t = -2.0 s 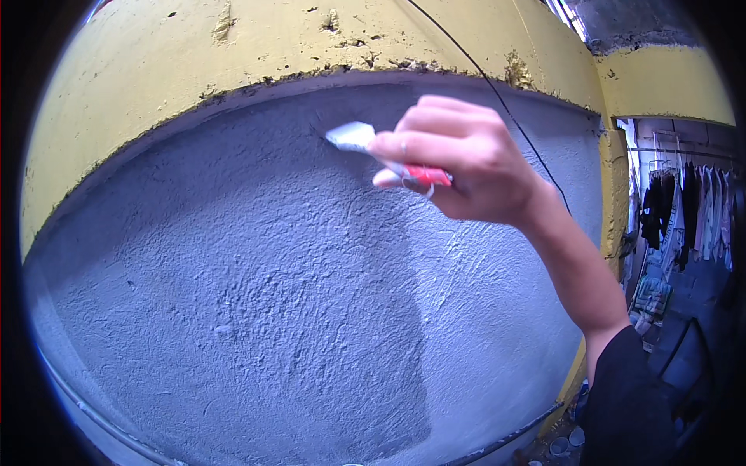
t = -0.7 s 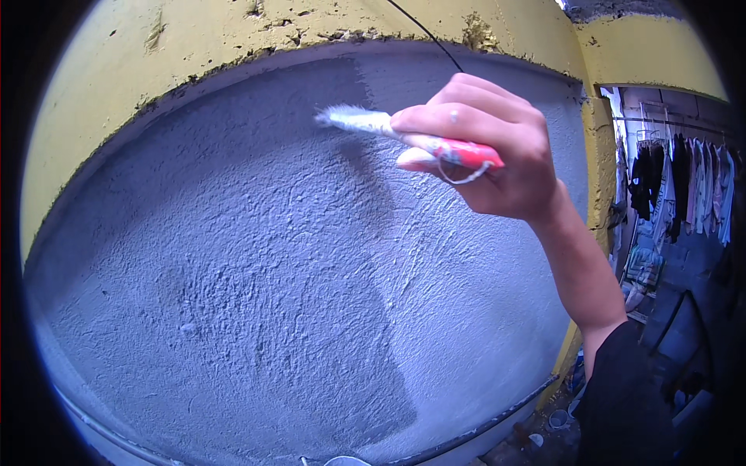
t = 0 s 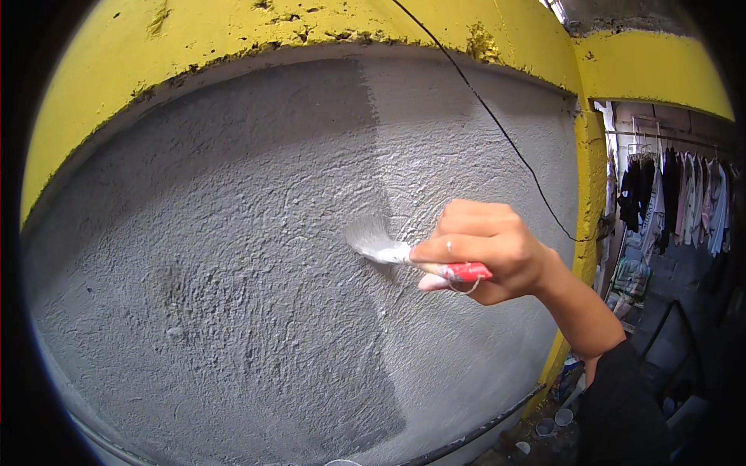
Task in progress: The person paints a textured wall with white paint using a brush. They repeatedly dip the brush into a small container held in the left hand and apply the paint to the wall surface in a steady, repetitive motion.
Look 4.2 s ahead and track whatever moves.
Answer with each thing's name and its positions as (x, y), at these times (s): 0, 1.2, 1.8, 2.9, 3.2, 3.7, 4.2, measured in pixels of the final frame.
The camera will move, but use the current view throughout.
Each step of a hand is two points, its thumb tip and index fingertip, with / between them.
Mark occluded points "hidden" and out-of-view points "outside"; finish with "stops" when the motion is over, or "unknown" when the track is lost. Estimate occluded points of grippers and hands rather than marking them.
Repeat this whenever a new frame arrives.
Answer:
paintbrush with red-tipped handle: (406, 254) (404, 223) (388, 143) (423, 308) (414, 227) (433, 291) (424, 325)
small paint can: (343, 464) outside outside outside outside outside outside
right hand: (421, 284)/(414, 251) (421, 273)/(418, 243) (404, 158)/(397, 148) (439, 332)/(427, 310) (426, 270)/(428, 244) (445, 336)/(446, 310) (438, 340)/(433, 322)

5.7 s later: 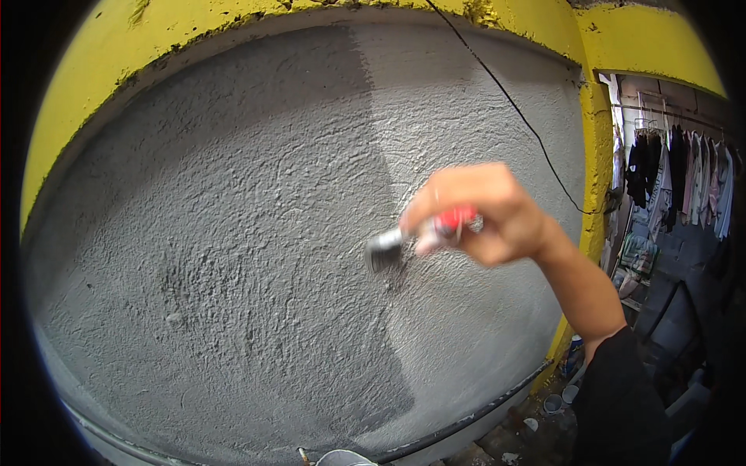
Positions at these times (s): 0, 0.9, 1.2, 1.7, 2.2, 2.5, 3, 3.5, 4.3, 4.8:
paintbrush with red-tipped handle: (406, 235) (345, 85) (369, 74) (358, 28) (427, 98) (427, 299) (434, 441) (416, 443) (442, 434) (436, 324)
small paint can: (344, 459) (340, 459) (342, 455) (342, 455) (344, 458) outside (420, 463) (417, 464) (405, 462) (377, 463)
left hand: outside/(332, 465) outside/(330, 463) outside/(332, 461) outside/(332, 461) outside/(330, 464) outside/(354, 462) (434, 463)/(394, 448) (431, 465)/(391, 448) outside/(393, 442) outside/(361, 451)
right hand: (423, 245)/(417, 231) (371, 101)/(354, 81) (383, 79)/(372, 63) (365, 47)/(358, 30) (439, 140)/(437, 106) (442, 341)/(442, 310) (446, 451)/(441, 436) (424, 452)/(421, 439) (470, 454)/(461, 434) (445, 370)/(451, 352)

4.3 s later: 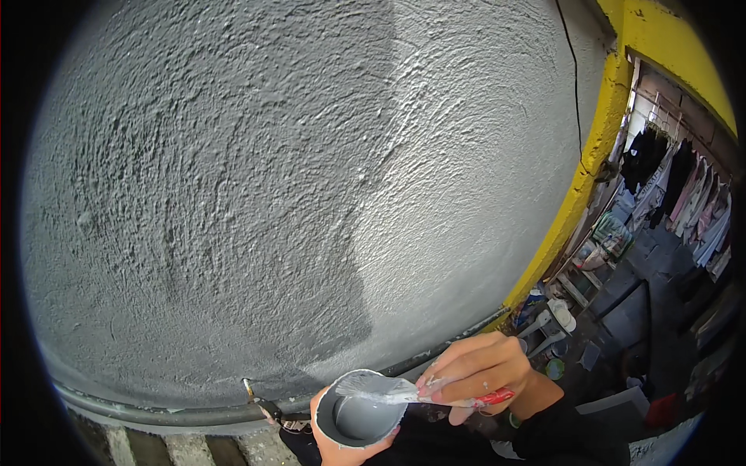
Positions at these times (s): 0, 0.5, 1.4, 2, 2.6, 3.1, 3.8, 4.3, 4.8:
paintbrush with red-tipped handle: (413, 393) (423, 241) (430, 251) (404, 260) (404, 278) (397, 312) (408, 234) (403, 286) (409, 282)
small paint can: (360, 411) (329, 407) (333, 417) (326, 420) (319, 419) (315, 416) (301, 413) hidden hidden
left hand: (400, 427)/(348, 384) (373, 419)/(311, 390) (377, 427)/(315, 401) (372, 429)/(288, 403) (360, 428)/(288, 402) (356, 426)/(295, 400) (342, 425)/(284, 401) unknown
right hand: (444, 422)/(437, 398) (425, 306)/(439, 284) (440, 310)/(449, 287) (420, 296)/(422, 278) (419, 317)/(425, 306) (413, 338)/(414, 328) (420, 292)/(433, 269) (415, 325)/(422, 308) (420, 324)/(425, 309)

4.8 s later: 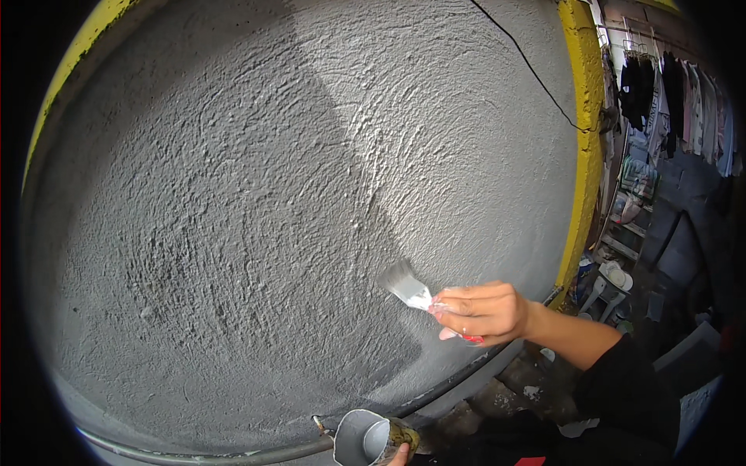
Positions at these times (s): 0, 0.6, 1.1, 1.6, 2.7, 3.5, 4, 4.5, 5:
paintbrush with red-tipped handle: (424, 301) (398, 211) (425, 313) (433, 339) (471, 357) (452, 388) (456, 390) (456, 399) (469, 401)
small paint can: hidden (371, 440) (373, 440) (379, 438) (419, 418) (441, 410) stops
right hand: (445, 334)/(444, 320) (414, 264)/(421, 236) (449, 343)/(447, 329) (451, 358)/(444, 349) (509, 327)/(508, 343) (473, 385)/(471, 378) (483, 388)/(476, 378) (477, 400)/(479, 389) (494, 402)/(488, 389)

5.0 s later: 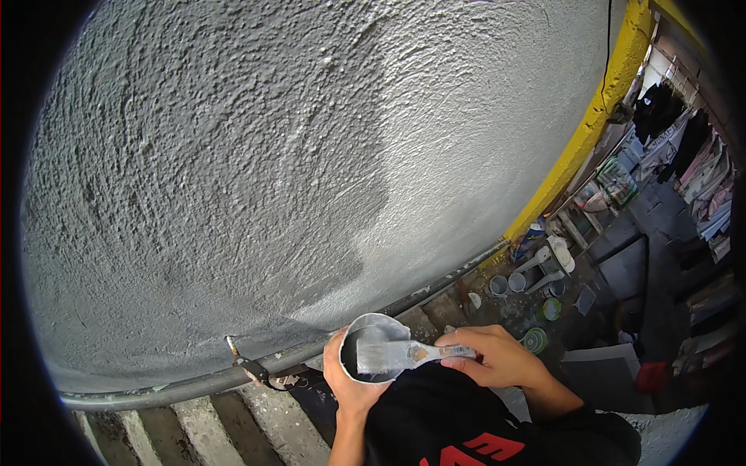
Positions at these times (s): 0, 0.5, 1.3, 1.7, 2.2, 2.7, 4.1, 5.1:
paintbrush with red-tipped handle: (415, 353) (400, 255) (410, 255) (393, 287) (392, 277) (385, 267) (407, 256) (389, 293)
small paint can: (375, 348) (327, 357) (333, 370) (332, 371) (327, 371) (318, 365) (323, 367) (325, 368)
left hand: (398, 361)/(346, 333) (366, 362)/(304, 344) (369, 375)/(308, 360) (367, 375)/(307, 360) (364, 375)/(305, 360) stops
right hand: (445, 361)/(440, 343) (415, 287)/(417, 263) (423, 287)/(425, 263) (406, 307)/(409, 291) (402, 299)/(404, 281) (398, 294)/(401, 275) (416, 277)/(418, 263) (398, 306)/(400, 294)

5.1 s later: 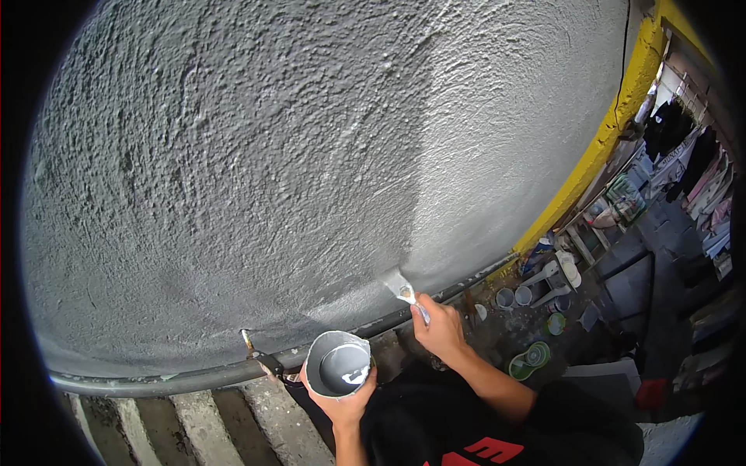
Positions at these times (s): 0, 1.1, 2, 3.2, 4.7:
paintbrush with red-tipped handle: (407, 294) (408, 301) (370, 298) (355, 319) (400, 335)
small paint can: (339, 365) (336, 366) (317, 383) (303, 393) (326, 345)
left hand: (373, 370)/(316, 353) (372, 371)/(314, 354) (353, 384)/(294, 373) (341, 392)/(279, 385) (359, 378)/(300, 353)
right hand: (414, 307)/(417, 295) (418, 315)/(421, 304) (389, 328)/(390, 310) (374, 338)/(377, 321) (448, 338)/(436, 311)

